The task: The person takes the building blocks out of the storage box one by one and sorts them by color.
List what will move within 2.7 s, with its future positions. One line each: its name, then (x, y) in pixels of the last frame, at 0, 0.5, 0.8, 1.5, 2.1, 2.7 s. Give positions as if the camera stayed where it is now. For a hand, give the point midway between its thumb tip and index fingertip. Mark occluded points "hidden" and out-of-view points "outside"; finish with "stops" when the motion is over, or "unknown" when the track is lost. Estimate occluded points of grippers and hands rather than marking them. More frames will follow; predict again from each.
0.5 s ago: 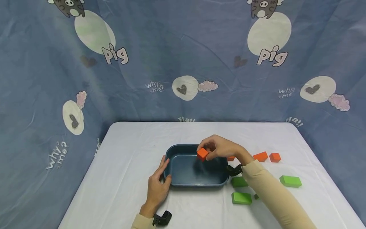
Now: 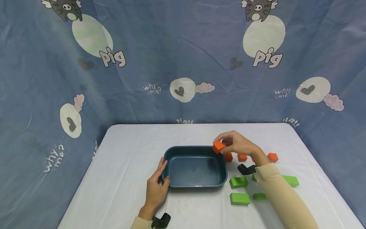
orange building block: (218, 147) (238, 144) (247, 143) (273, 143) (283, 147) (289, 152)
right hand: (212, 148) (230, 144) (240, 144) (265, 144) (275, 147) (281, 153)

